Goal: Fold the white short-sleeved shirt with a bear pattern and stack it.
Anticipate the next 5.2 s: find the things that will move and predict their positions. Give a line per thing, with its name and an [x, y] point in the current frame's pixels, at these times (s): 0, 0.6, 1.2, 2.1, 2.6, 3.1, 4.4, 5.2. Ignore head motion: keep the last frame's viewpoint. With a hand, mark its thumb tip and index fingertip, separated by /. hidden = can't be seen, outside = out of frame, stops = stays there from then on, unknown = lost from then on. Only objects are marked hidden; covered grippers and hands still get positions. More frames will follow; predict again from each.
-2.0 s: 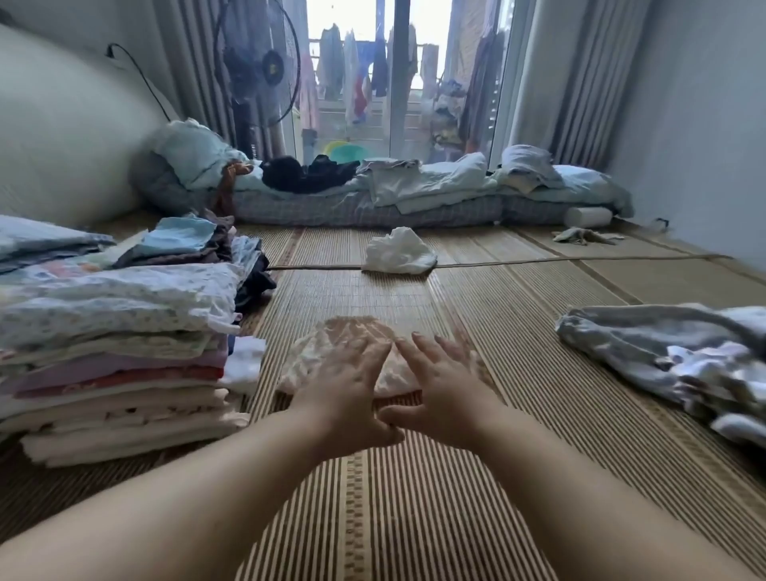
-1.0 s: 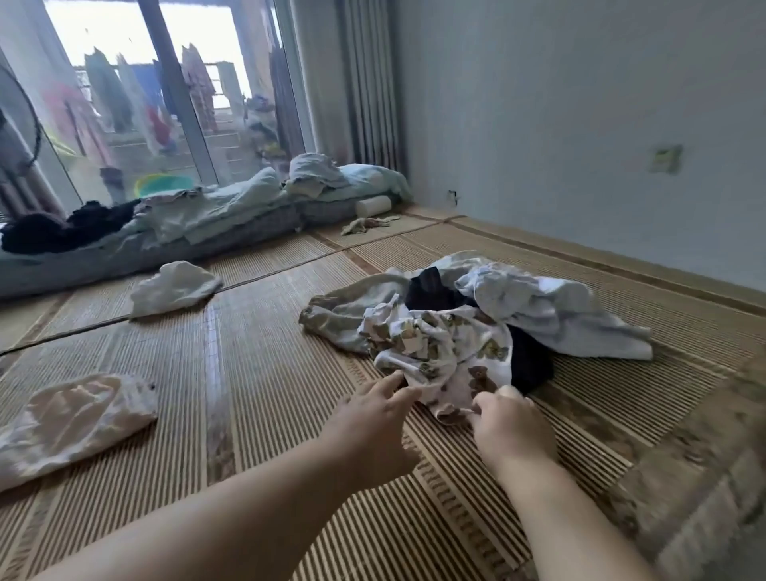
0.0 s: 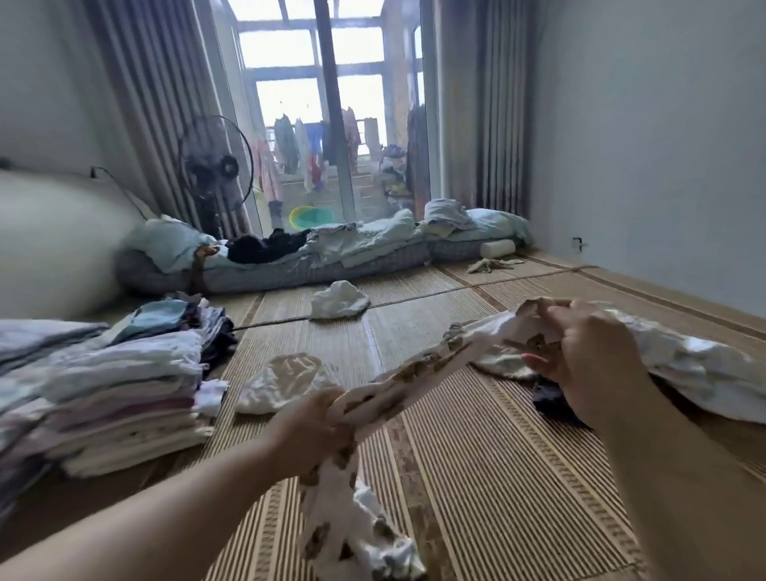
white bear-print shirt: [371, 413] [310, 481] [286, 500] [312, 390] [289, 434] [253, 419] [364, 325] [368, 524]
left hand: [370, 431]/[372, 424] [266, 353]/[285, 372] [264, 422]/[279, 396] [131, 300]/[127, 311] [196, 292]/[199, 297] [143, 282]/[139, 284] [242, 302]/[239, 310] outside
right hand: [539, 303]/[526, 305] [333, 407]/[349, 395] [295, 353]/[301, 358] [322, 214]/[338, 240] [278, 330]/[282, 298] [282, 385]/[300, 408] [500, 281]/[482, 277] [487, 511]/[532, 531]

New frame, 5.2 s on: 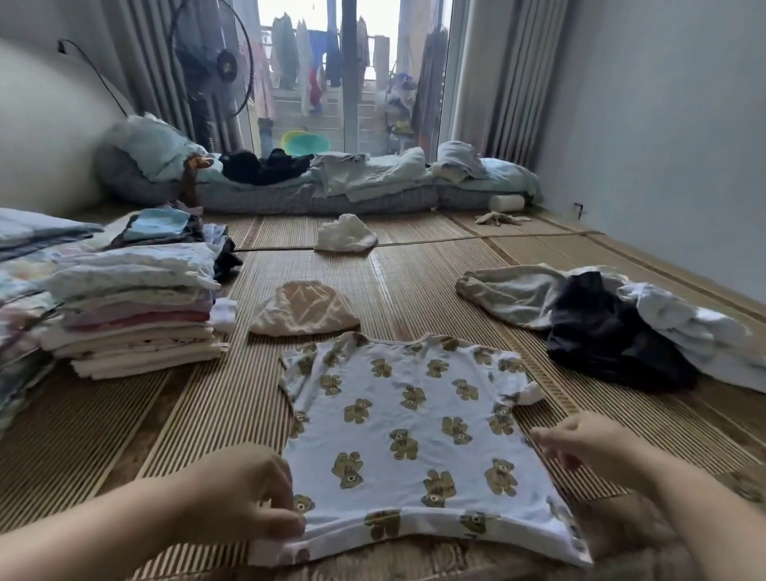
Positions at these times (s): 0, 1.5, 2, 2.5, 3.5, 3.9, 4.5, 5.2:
white bear-print shirt: [413, 443] [405, 426] [411, 426] [410, 422] [405, 423] [409, 391] [404, 414] [397, 456]
left hand: [313, 526]/[289, 532] [273, 351]/[272, 363] [264, 369]/[281, 351] [362, 359]/[368, 361] [327, 320]/[320, 323] [318, 329]/[315, 326] [342, 423]/[347, 389] outside/[386, 520]
right hand: [521, 441]/[566, 461] [514, 361]/[520, 371] [525, 357]/[523, 353] [479, 352]/[468, 347] [467, 323]/[472, 325] [487, 321]/[489, 325] [454, 416]/[456, 409] [421, 462]/[403, 442]

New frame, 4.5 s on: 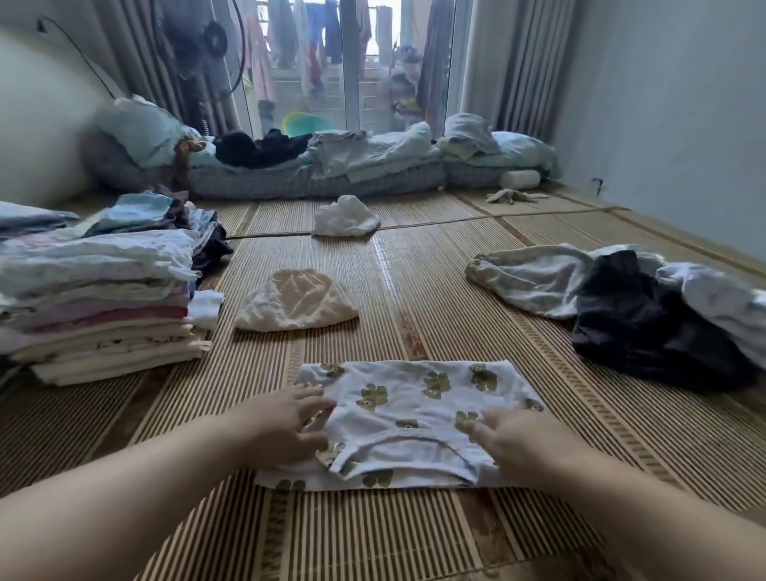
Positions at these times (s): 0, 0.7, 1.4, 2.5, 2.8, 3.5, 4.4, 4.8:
white bear-print shirt: [407, 422] [408, 466] [412, 439] [415, 470] [419, 466] [337, 324] [318, 297] [294, 298]
left hand: [334, 433]/[342, 392] outside/[380, 564] [279, 526]/[315, 514] [365, 445]/[352, 382] [359, 444]/[367, 370] [271, 310]/[274, 258] [321, 304]/[301, 260] [463, 363]/[456, 290]
right hand: [465, 425]/[468, 414] [425, 484]/[404, 460] outside/[382, 568] [436, 436]/[470, 448] [442, 430]/[463, 399] [360, 308]/[362, 258] [313, 297]/[337, 255] [470, 358]/[493, 284]

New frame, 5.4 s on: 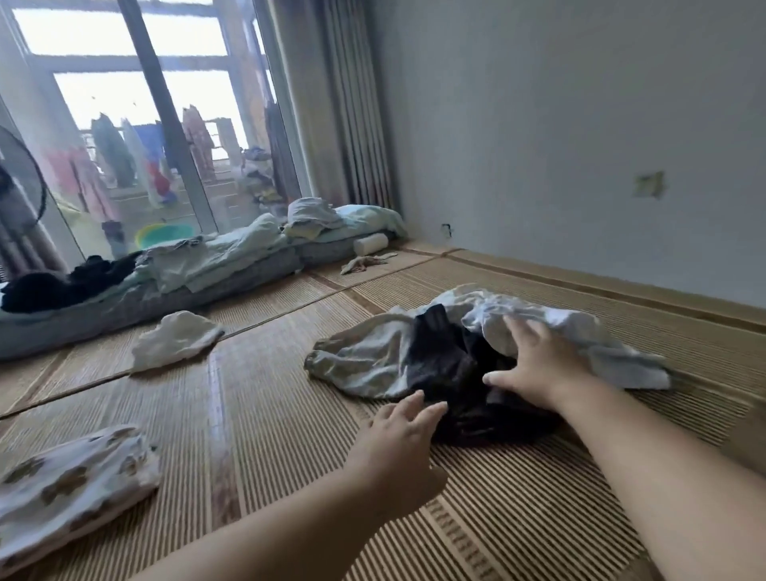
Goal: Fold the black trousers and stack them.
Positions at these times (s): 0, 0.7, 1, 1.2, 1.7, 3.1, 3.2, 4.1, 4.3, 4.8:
black trousers: [467, 377] [445, 393] [192, 465] outside hidden outside hidden hidden hidden hidden
white polka-dot shirt: [533, 323] [518, 347] [410, 353] [232, 460] outside stops
left hand: [443, 467]/[446, 391] [394, 359]/[405, 359] [156, 336]/[171, 339] outside unknown
right hand: [480, 373]/[508, 307] [512, 285]/[493, 284] [380, 121]/[355, 156] [75, 113]/[39, 132] unknown

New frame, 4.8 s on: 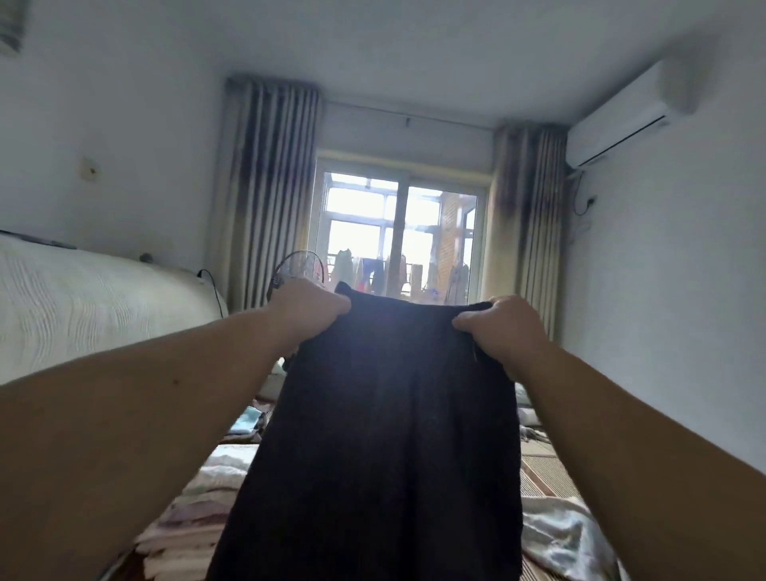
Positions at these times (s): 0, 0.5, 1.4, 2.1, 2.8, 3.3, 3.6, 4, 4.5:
black trousers: [389, 443] [385, 465] [319, 547] outside outside outside outside outside outside
left hand: [343, 307]/[333, 318] [408, 316]/[416, 333] [334, 396]/[325, 393] outside outside outside outside outside outside
right hand: [453, 324]/[466, 329] [398, 306]/[397, 330] [373, 378]/[379, 379] outside outside outside outside outside/[308, 569] outside

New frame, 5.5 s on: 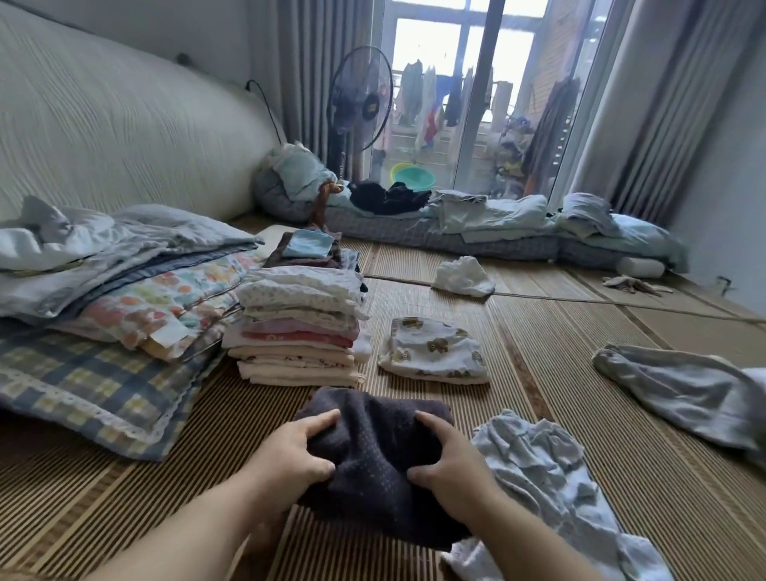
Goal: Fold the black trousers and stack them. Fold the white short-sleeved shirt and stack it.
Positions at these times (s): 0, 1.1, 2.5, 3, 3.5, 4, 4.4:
black trousers: [377, 461] [435, 341] [483, 365] [483, 365] [483, 365] [483, 365] hidden
white polka-dot shirt: [551, 497] [551, 497] [510, 459] [560, 501] [632, 479] [565, 459] [598, 396]
left hand: [334, 475]/[344, 411] [445, 357]/[419, 325] [413, 391]/[426, 400] [477, 411]/[452, 378] [467, 432]/[467, 461] [449, 360]/[450, 386] [491, 300]/[501, 278]
right hand: [406, 472]/[410, 407] [442, 359]/[462, 331] [620, 409]/[623, 404] [606, 413]/[602, 391] [731, 401]/[740, 379] [728, 413]/[738, 390] outside

